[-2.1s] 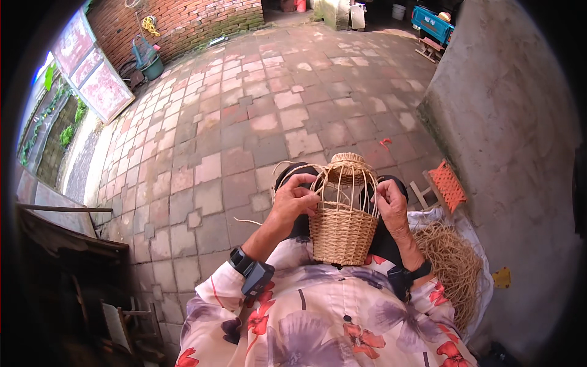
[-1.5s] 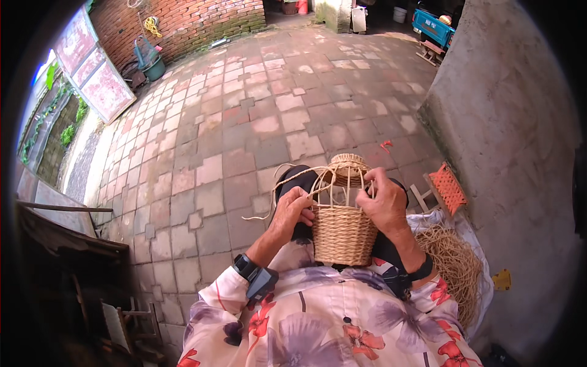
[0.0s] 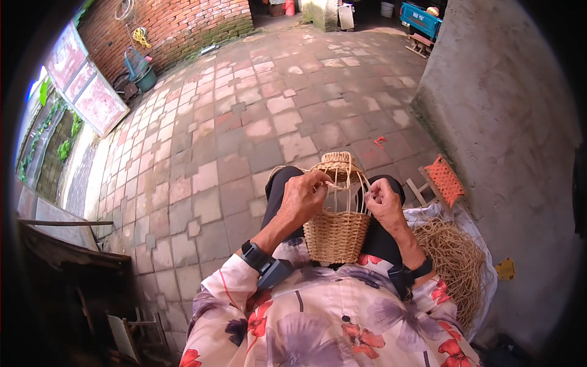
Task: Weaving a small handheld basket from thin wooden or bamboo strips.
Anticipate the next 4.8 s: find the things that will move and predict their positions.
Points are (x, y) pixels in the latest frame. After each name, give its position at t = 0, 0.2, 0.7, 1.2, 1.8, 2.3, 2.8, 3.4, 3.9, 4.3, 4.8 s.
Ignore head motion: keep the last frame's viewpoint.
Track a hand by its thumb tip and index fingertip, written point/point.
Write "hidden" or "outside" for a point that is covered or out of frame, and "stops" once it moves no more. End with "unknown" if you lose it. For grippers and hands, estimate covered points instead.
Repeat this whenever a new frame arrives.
left hand: (323, 186)/(327, 181) (328, 185)/(333, 180) (296, 202)/(295, 190) (283, 186)/(281, 174) (187, 228)/(188, 231) (293, 187)/(298, 188) (317, 189)/(317, 179) (314, 192)/(314, 184) (318, 199)/(320, 191) (202, 214)/(203, 207) (283, 188)/(287, 176)
right hand: (367, 198)/(372, 190) (366, 198)/(374, 185) (352, 196)/(360, 172) (356, 194)/(367, 172) (338, 190)/(344, 165) (350, 192)/(354, 172) (358, 197)/(361, 179) (369, 199)/(371, 186) (359, 194)/(365, 172) (360, 193)/(365, 174) (375, 201)/(375, 183)

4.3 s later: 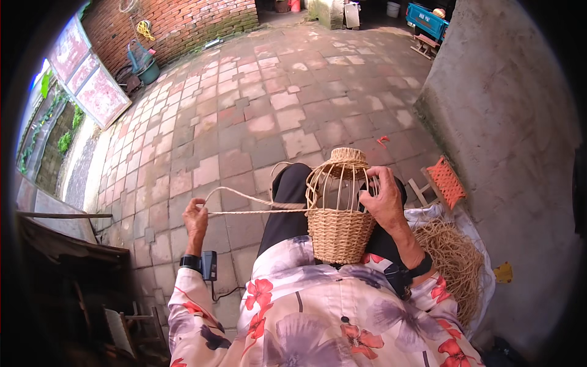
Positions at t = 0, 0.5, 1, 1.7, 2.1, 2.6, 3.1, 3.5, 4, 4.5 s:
left hand: (203, 208)/(204, 201) (286, 184)/(291, 172) (297, 178)/(293, 178) (322, 199)/(317, 183) (287, 199)/(287, 202) (319, 194)/(323, 190) (321, 200)/(330, 188) (249, 206)/(255, 198) (216, 193)/(223, 195) (298, 183)/(298, 187)
right hand: (364, 192)/(370, 172) (378, 201)/(379, 182) (380, 202)/(382, 185) (378, 204)/(382, 186) (387, 205)/(385, 183) (381, 204)/(380, 181) (362, 184)/(372, 167) (363, 183)/(372, 169) (364, 183)/(372, 170) (370, 187)/(377, 174)

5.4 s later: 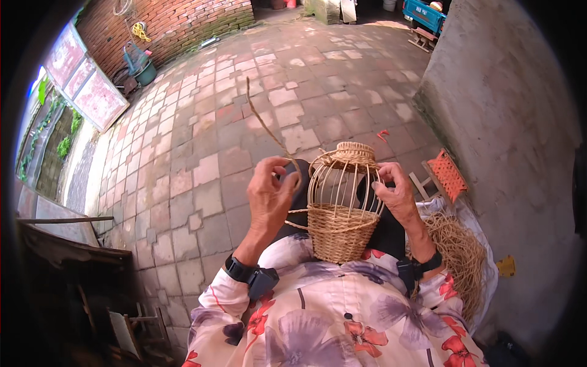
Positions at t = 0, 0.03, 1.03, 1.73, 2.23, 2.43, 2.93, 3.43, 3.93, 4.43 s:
left hand: (293, 176)/(286, 162) (289, 175)/(281, 161) (265, 214)/(268, 206) (306, 194)/(306, 200) (327, 196)/(324, 180) (310, 194)/(309, 181) (293, 188)/(296, 190) (318, 192)/(315, 182) (301, 191)/(299, 184) (281, 211)/(277, 216)

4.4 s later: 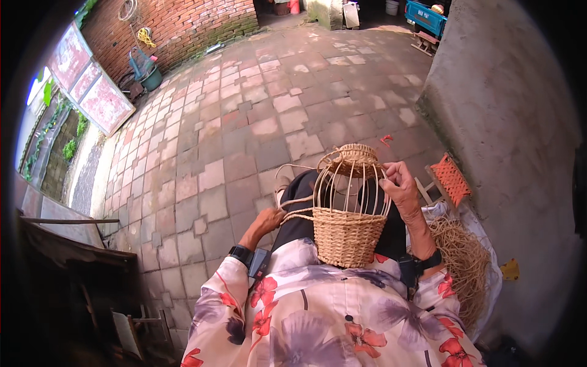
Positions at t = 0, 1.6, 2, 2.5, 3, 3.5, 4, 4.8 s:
left hand: (285, 216)/(281, 220) (346, 192)/(346, 189) (334, 204)/(332, 187) (285, 198)/(287, 198) (333, 193)/(334, 182) (213, 220)/(211, 219) (303, 209)/(308, 220) (329, 197)/(339, 187)
right hand: (381, 180)/(387, 172) (355, 180)/(368, 171) (356, 181)/(368, 171) (364, 182)/(374, 174) (369, 184)/(378, 176) (370, 184)/(377, 177) (374, 186)/(380, 177) (377, 184)/(385, 174)

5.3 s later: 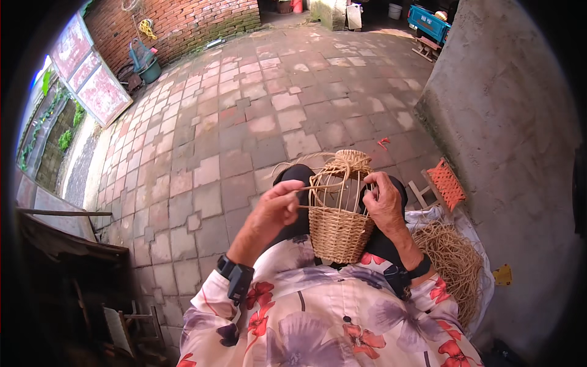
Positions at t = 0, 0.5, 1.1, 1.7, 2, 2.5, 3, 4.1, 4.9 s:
left hand: (292, 197)/(300, 186) (214, 212)/(210, 206) (320, 197)/(314, 196) (319, 195)/(318, 182) (291, 200)/(297, 196) (307, 185)/(313, 187) (318, 192)/(318, 182) (318, 188)/(324, 182) (282, 199)/(289, 184)
right hand: (370, 193)/(369, 181) (376, 194)/(377, 182) (381, 200)/(381, 190) (375, 183)/(381, 174) (354, 189)/(365, 170) (367, 199)/(372, 179) (371, 200)/(377, 181) (377, 198)/(384, 183) (365, 189)/(373, 170)

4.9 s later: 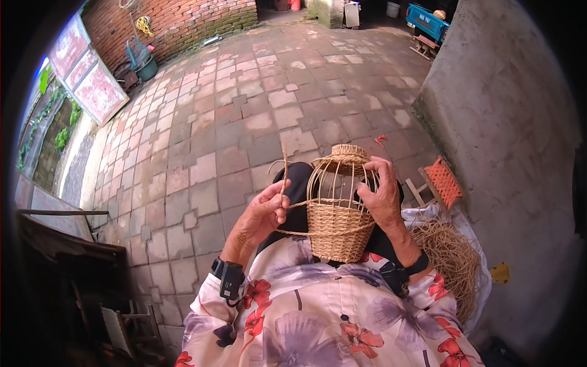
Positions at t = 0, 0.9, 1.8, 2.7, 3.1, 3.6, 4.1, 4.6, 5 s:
left hand: (278, 197)/(285, 181) (314, 185)/(315, 184) (309, 192)/(308, 196) (309, 202)/(310, 194) (321, 206)/(327, 194) (322, 236)/(328, 232) (340, 207)/(350, 190) (348, 186)/(356, 172) (345, 196)/(368, 178)
right hand: (362, 186)/(369, 166) (378, 197)/(382, 179) (385, 194)/(391, 180) (383, 190)/(390, 174) (355, 180)/(371, 165) (361, 215)/(364, 209) (363, 200)/(365, 198) (367, 196)/(368, 191) (357, 205)/(353, 199)

